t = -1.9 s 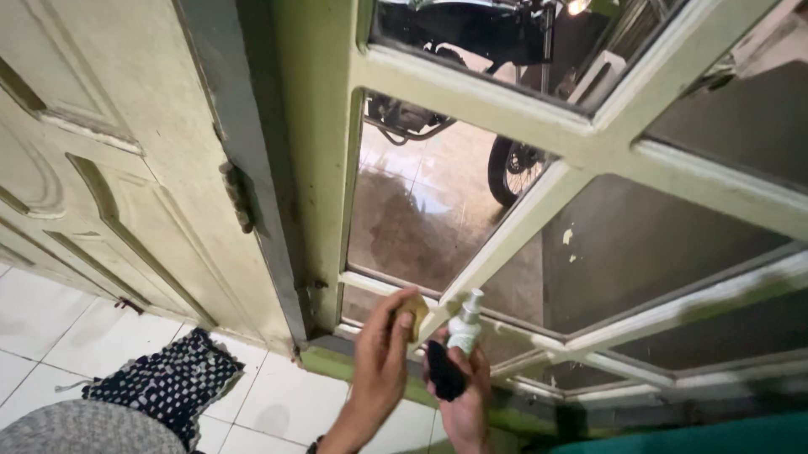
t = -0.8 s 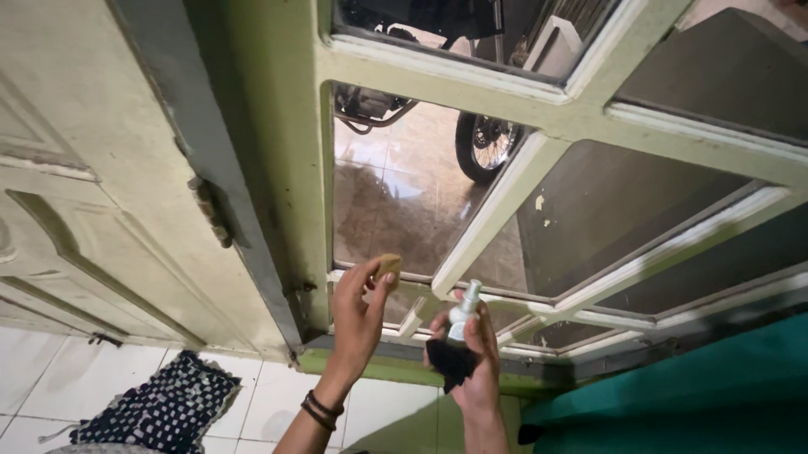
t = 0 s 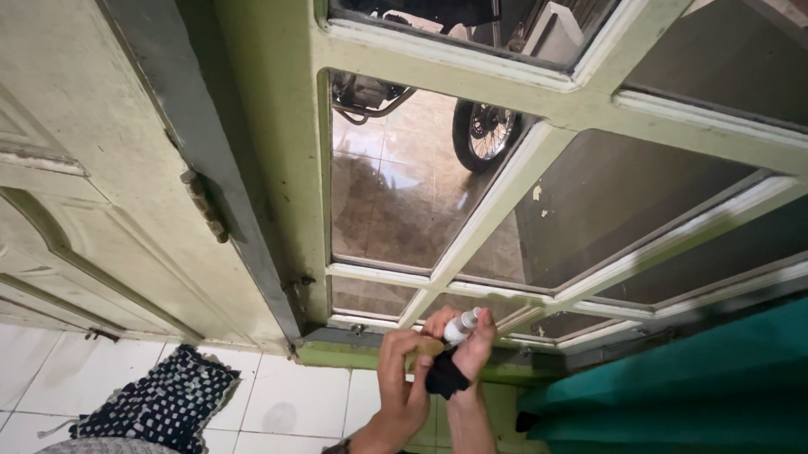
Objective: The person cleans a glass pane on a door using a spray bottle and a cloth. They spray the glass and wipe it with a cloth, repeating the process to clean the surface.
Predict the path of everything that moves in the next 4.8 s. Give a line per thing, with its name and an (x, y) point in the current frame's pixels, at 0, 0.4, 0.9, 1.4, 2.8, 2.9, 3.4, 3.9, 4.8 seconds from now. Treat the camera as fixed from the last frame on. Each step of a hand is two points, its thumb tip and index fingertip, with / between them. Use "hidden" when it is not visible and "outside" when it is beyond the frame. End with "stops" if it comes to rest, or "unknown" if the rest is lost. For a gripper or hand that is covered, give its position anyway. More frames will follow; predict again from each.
small yellow sponge: (429, 346) (385, 324) (369, 317) (384, 286) (407, 208) (390, 175) (405, 167) (435, 164) (456, 116)
small white spray bottle: (461, 327) (462, 321) (470, 324) (480, 331) (486, 341) (484, 339) (480, 338) (494, 328) (493, 330)
black cloth: (446, 376) (429, 347) (432, 345) (439, 349) (443, 367) (441, 367) (437, 366) (450, 355) (450, 359)
left hand: (428, 354)/(430, 347) (390, 328)/(389, 318) (375, 323)/(374, 312) (385, 295)/(377, 282) (398, 215)/(414, 211) (394, 193)/(399, 188) (401, 184)/(410, 179) (426, 182)/(434, 177) (443, 143)/(457, 137)
right hand: (492, 310)/(444, 337) (487, 313)/(448, 320) (490, 318)/(453, 319) (501, 330)/(465, 325) (518, 338)/(470, 336) (516, 338)/(470, 336) (512, 337)/(464, 336) (529, 327)/(480, 326) (528, 329)/(480, 327)

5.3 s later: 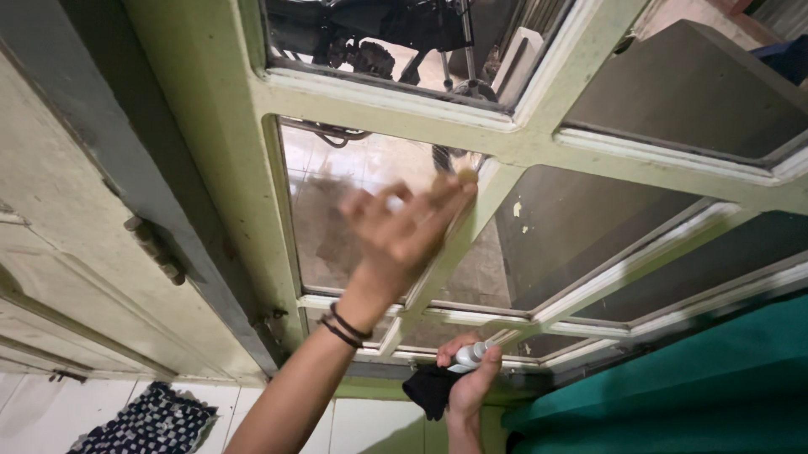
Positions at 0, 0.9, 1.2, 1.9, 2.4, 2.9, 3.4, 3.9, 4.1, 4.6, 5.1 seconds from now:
small yellow sponge: (465, 178) (370, 157) (326, 136) (355, 220) (362, 231) (355, 230) (388, 230) (427, 236) (407, 169) (379, 174) (325, 226)
small white spray bottle: (471, 356) (456, 356) (453, 355) (446, 360) (451, 360) (452, 361) (454, 361) (458, 362) (459, 362) (461, 365) (463, 372)
black cloth: (428, 390) (417, 392) (414, 392) (409, 398) (412, 397) (414, 398) (415, 397) (417, 397) (418, 395) (421, 400) (424, 405)
left hand: (438, 188)/(458, 180) (364, 170)/(376, 166) (321, 153)/(325, 146) (353, 209)/(363, 204) (359, 228)/(367, 220) (354, 226)/(355, 220) (376, 232)/(390, 222) (420, 244)/(435, 233) (402, 191)/(417, 181) (379, 192)/(377, 179) (331, 236)/(329, 227)
right hand: (502, 352)/(455, 355) (487, 350)/(442, 355) (484, 350)/(441, 356) (477, 348)/(432, 356) (483, 350)/(436, 359) (483, 351)/(437, 358) (486, 355)/(438, 361) (487, 357)/(442, 362) (490, 358)/(443, 361) (493, 362)/(445, 365) (497, 366)/(450, 369)

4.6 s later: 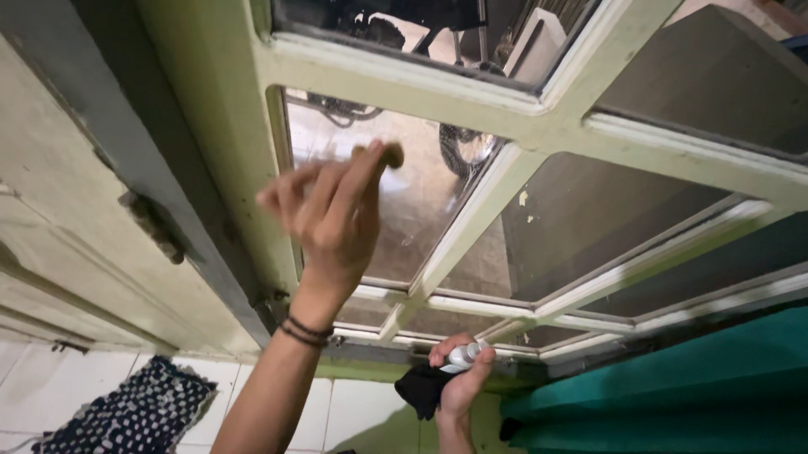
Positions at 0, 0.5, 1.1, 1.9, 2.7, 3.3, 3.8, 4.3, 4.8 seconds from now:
small yellow sponge: (388, 154) (329, 208) (380, 242) (326, 266) (371, 281) (400, 286) (407, 280) (413, 269) (442, 225)
left hand: (387, 174)/(385, 159) (334, 219)/(333, 210) (364, 262)/(382, 248) (327, 274)/(336, 265) (370, 295)/(379, 280) (389, 294)/(406, 277) (396, 293)/(414, 273) (407, 280)/(422, 264) (429, 237)/(450, 226)

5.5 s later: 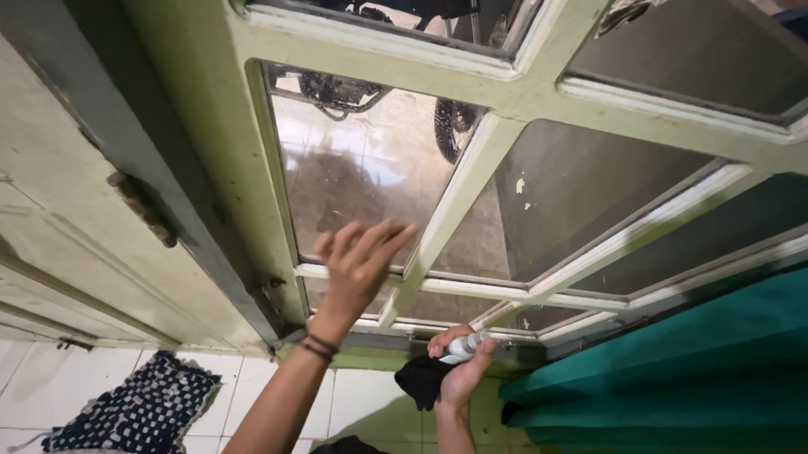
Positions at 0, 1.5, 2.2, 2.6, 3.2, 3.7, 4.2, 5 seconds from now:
small yellow sponge: (404, 230) (342, 161) (322, 159) (312, 234) (313, 230) (319, 126) (308, 103) (442, 108)
small white spray bottle: (463, 347) (444, 340) (436, 340) (440, 342) (438, 344) (441, 346) (444, 348) (463, 348)
black cloth: (419, 380) (404, 378) (397, 378) (400, 381) (398, 385) (400, 386) (406, 389) (420, 383)
left hand: (394, 233)/(414, 222) (329, 186)/(339, 179) (316, 181)/(327, 173) (315, 241)/(323, 233) (316, 231)/(319, 221) (311, 151)/(316, 138) (307, 124)/(299, 107) (429, 124)/(451, 113)
right hand: (498, 345)/(448, 345) (477, 335)/(430, 340) (468, 331)/(422, 340) (470, 333)/(424, 341) (467, 335)/(421, 346) (472, 338)/(424, 346) (477, 339)/(430, 347) (494, 341)/(445, 348)

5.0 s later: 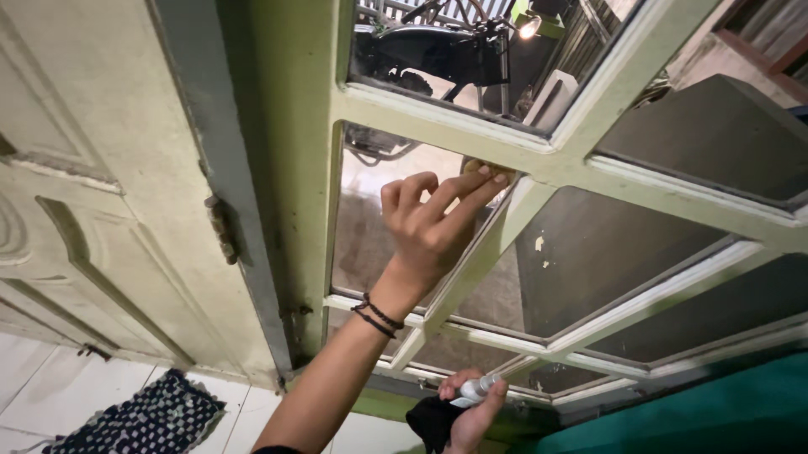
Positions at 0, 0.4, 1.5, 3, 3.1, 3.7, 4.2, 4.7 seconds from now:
small yellow sponge: (484, 170) (457, 162) (427, 162) (410, 183) (425, 190) (462, 231) (431, 243) (413, 225)
small white spray bottle: (476, 390) (478, 390) (475, 388) (472, 383) (467, 382) stops
left hand: (470, 182)/(491, 175) (451, 163)/(467, 156) (419, 182)/(420, 174) (403, 197)/(405, 187) (410, 205)/(422, 198) (443, 233)/(459, 225) (410, 244)/(437, 239) (399, 232)/(409, 225)
right hand: (507, 385)/(458, 389) (510, 389)/(460, 388) (507, 387)/(460, 387) (502, 379)/(457, 382) (498, 378)/(452, 381) stops

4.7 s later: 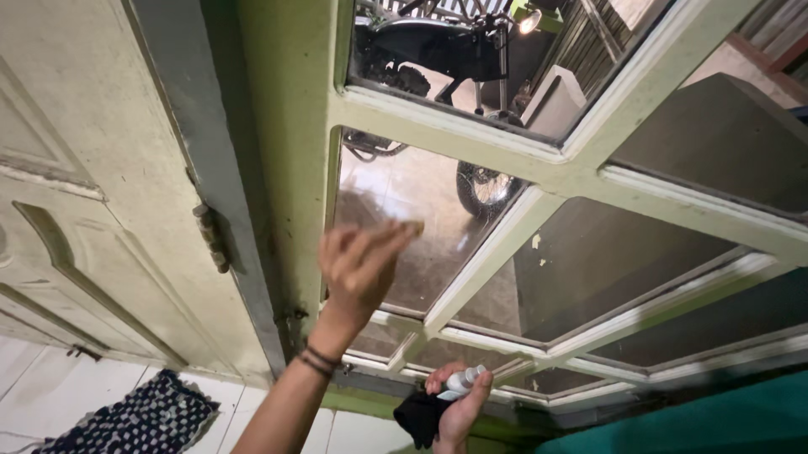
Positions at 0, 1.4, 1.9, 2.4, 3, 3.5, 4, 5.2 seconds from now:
small yellow sponge: (410, 228) (376, 174) (352, 235) (355, 241) (367, 209) (387, 150) (369, 183) (413, 169)
left hand: (396, 236)/(406, 228) (368, 189)/(372, 177) (348, 242)/(353, 232) (353, 248)/(358, 238) (363, 220)/(367, 209) (369, 171)/(378, 163) (359, 194)/(364, 184) (392, 196)/(408, 181)

